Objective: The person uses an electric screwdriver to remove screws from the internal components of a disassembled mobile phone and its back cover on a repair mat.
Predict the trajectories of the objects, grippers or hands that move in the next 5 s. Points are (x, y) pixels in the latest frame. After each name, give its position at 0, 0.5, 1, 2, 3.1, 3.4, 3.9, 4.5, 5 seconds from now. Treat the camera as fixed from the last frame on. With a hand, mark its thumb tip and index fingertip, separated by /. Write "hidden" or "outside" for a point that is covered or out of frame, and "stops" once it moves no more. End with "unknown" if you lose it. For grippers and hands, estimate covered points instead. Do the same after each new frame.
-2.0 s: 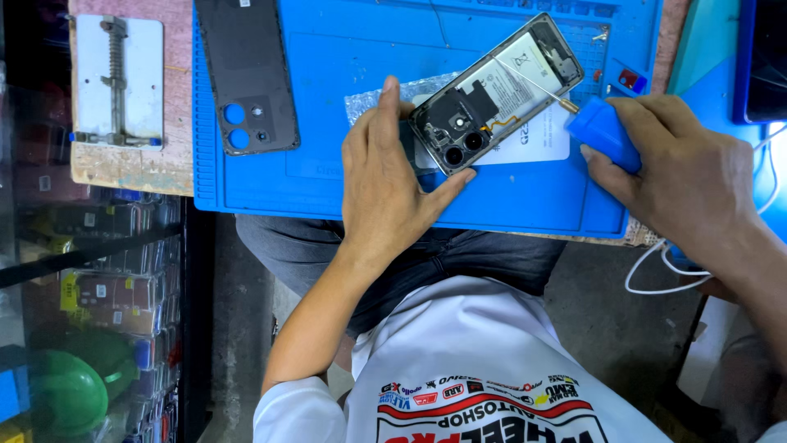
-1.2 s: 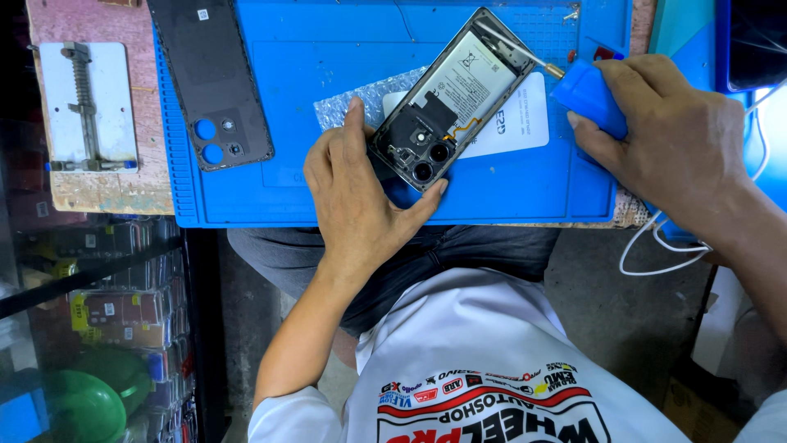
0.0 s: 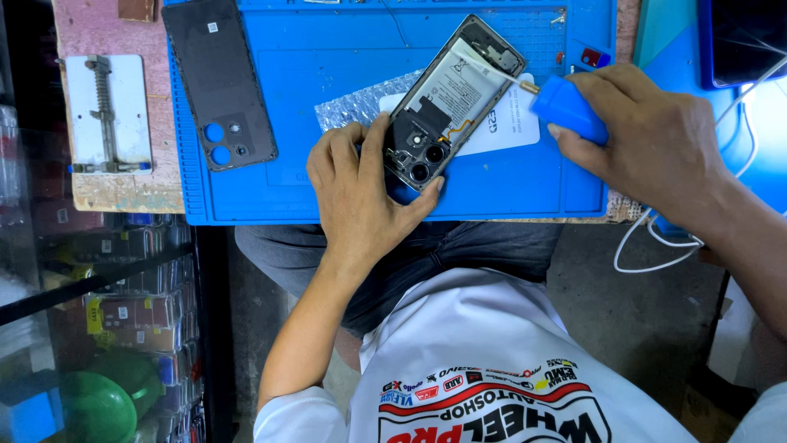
blue electric screwdriver: (568, 108) (532, 279) (529, 295) (570, 82) (592, 102) (569, 97) (541, 99) (555, 103) (594, 134)
opened phone with exposed battery: (451, 105) (415, 99) (415, 99) (429, 79) (422, 78) (450, 103) (469, 100) (468, 107) (476, 104)
left hand: (439, 183)/(383, 115) (402, 298)/(393, 293) (387, 336)/(380, 322) (422, 184)/(353, 110) (423, 173)/(359, 130) (487, 222)/(449, 159) (478, 182)/(458, 123) (467, 160)/(455, 127) (466, 159)/(458, 125)
right hand: (560, 134)/(579, 85) (539, 293)/(521, 251) (552, 312)/(523, 268) (560, 117)/(585, 59) (577, 129)/(605, 74) (560, 126)/(586, 69) (539, 129)/(548, 72) (547, 131)/(566, 74) (582, 163)/(608, 108)

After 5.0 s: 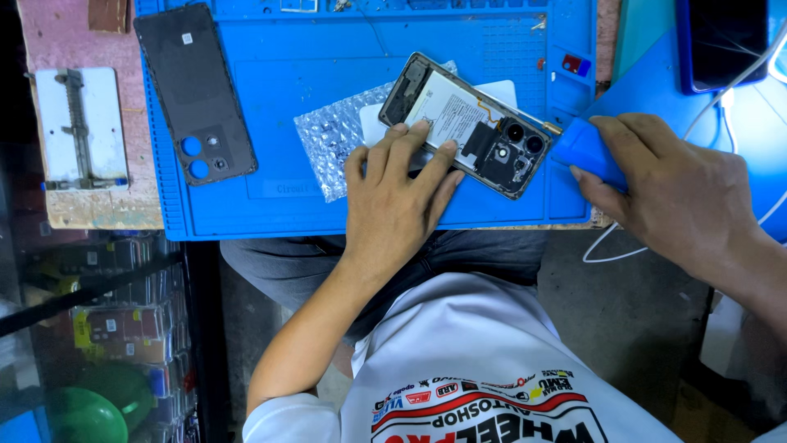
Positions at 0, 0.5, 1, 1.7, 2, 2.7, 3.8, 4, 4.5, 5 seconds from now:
blue electric screwdriver: (588, 151) (577, 144) (570, 136) (569, 127) (579, 138) (576, 123) (692, 161) (718, 213) (609, 285) (634, 294)
opened phone with exposed battery: (466, 126) (468, 125) (460, 126) (462, 125) (460, 122) (437, 126) (414, 122) (408, 122) (386, 125) (386, 125)
left hand: (458, 180)/(449, 146) (457, 175)/(450, 145) (453, 177)/(445, 147) (453, 177)/(444, 147) (452, 175)/(443, 145) (461, 184)/(413, 138) (425, 187)/(398, 140) (424, 185)/(395, 133) (475, 303)/(461, 288) (485, 289)/(485, 281)
right hand: (577, 181)/(602, 125) (568, 172)/(590, 118) (563, 163)/(578, 109) (562, 155)/(579, 98) (569, 164)/(587, 111) (568, 155)/(588, 99) (677, 194)/(672, 159) (685, 240)/(694, 187) (617, 314)/(597, 254) (633, 313)/(625, 254)

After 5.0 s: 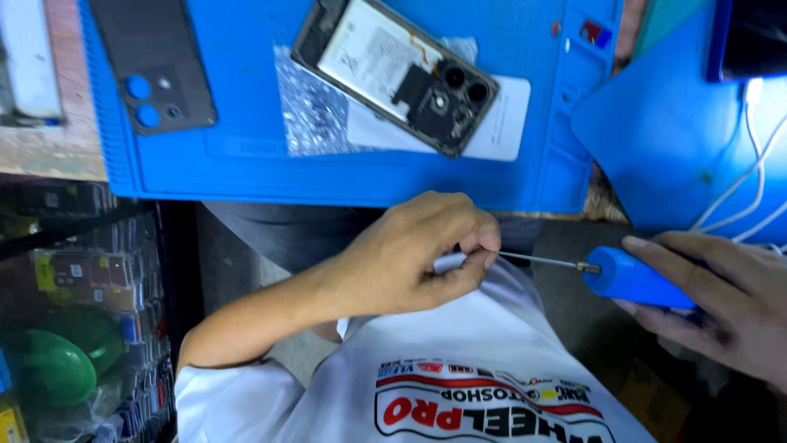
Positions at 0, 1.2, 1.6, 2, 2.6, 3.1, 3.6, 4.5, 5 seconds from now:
blue electric screwdriver: (636, 279) (611, 9) outside outside outside outside outside (407, 43) (411, 41)
opened phone with exposed battery: (395, 69) (395, 69) (367, 78) (343, 26) outside stops
black phone back cover: (150, 37) (150, 37) (150, 37) (150, 37) (150, 37) (142, 11) outside (142, 6) (132, 3)
bubble wrap sleeve: (332, 105) (332, 105) (411, 16) outside outside stops
white printed card: (449, 117) (449, 117) (462, 76) (449, 22) outside stops
left hand: (479, 263)/(480, 254) (358, 214)/(340, 200) (377, 132)/outside (365, 100)/outside outside (162, 2)/outside outside (73, 42)/outside (134, 35)/(109, 7)
right hand: (632, 300)/(632, 236) (595, 50)/outside outside outside outside outside outside (407, 73)/outside (411, 68)/outside

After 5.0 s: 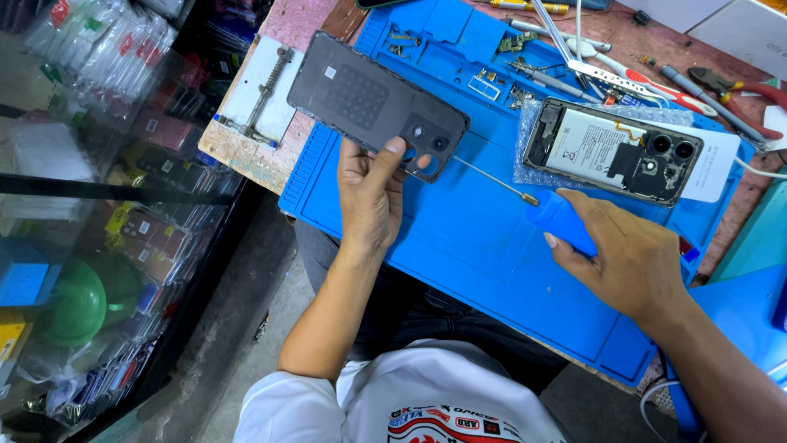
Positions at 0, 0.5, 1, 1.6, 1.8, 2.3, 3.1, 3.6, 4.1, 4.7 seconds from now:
blue electric screwdriver: (563, 223) (622, 228) (574, 258) (535, 252) (530, 250) (525, 253) stops
black phone back cover: (379, 107) (385, 120) (396, 139) (355, 150) stops
left hand: (396, 139)/(386, 115) (409, 173)/(413, 137) (355, 149)/(401, 122) (295, 168)/(369, 107) stops
right hand: (552, 237)/(565, 189) (615, 250)/(628, 199) (560, 276)/(579, 226) (527, 268)/(539, 220) (525, 268)/(536, 222) (519, 270)/(530, 223) stops

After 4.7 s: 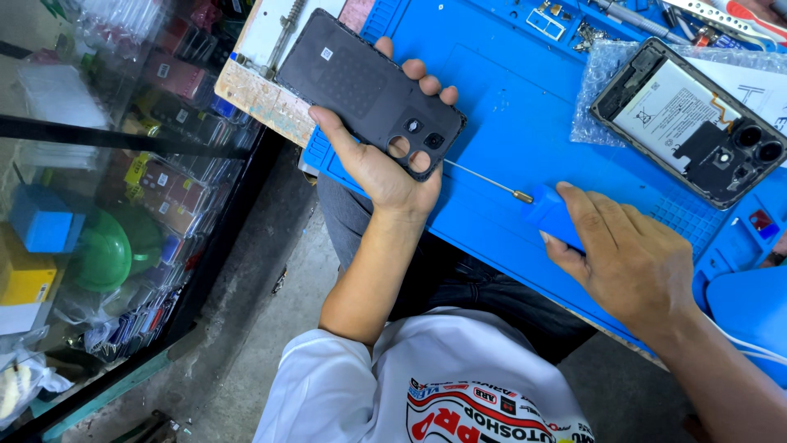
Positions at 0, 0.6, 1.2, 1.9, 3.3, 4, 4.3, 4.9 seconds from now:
blue electric screwdriver: (556, 218) (554, 218) (562, 214) (566, 212) (567, 217) (595, 210) (600, 211) (590, 213)
black phone back cover: (370, 95) (370, 93) (374, 93) (374, 95) (385, 100) (444, 140) (480, 157) (428, 185)
left hand: (307, 114)/(384, 40) (307, 113)/(386, 40) (306, 113)/(392, 47) (305, 115)/(391, 50) (313, 101)/(423, 58) (422, 126)/(476, 133) (474, 147)/(489, 118) (380, 158)/(458, 134)
right hand: (544, 237)/(563, 185) (544, 236)/(562, 186) (550, 233)/(571, 183) (549, 229)/(574, 178) (551, 236)/(573, 186) (571, 222)/(603, 174) (575, 223)/(605, 174) (574, 228)/(599, 180)

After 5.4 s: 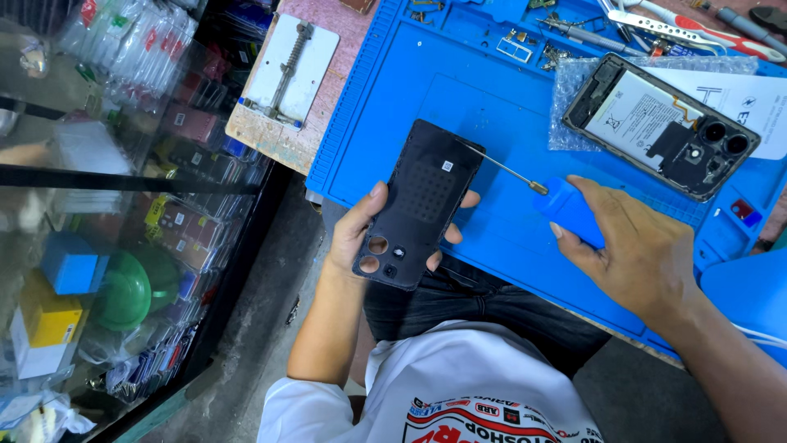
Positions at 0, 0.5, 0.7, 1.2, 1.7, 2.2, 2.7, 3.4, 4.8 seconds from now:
blue electric screwdriver: (571, 212) (570, 213) (570, 212) (571, 243) (575, 221) (553, 230) (549, 235) (558, 227) (551, 236)
black phone back cover: (419, 204) (422, 210) (424, 210) (458, 258) (473, 200) (366, 150) (362, 151) (360, 152) (376, 119)
left hand: (377, 182)/(446, 165) (384, 187)/(454, 173) (384, 184)/(455, 172) (465, 224)/(507, 246) (525, 214)/(524, 151) (340, 149)/(390, 98) (332, 152)/(386, 97) (324, 162)/(390, 103) (311, 119)/(445, 120)
right hand: (557, 227)/(573, 180) (555, 229)/(571, 181) (555, 228)/(572, 182) (572, 273)/(557, 233) (577, 223)/(550, 197) (540, 247)/(551, 196) (538, 250)/(547, 202) (542, 243)/(553, 197) (541, 252)/(550, 204)

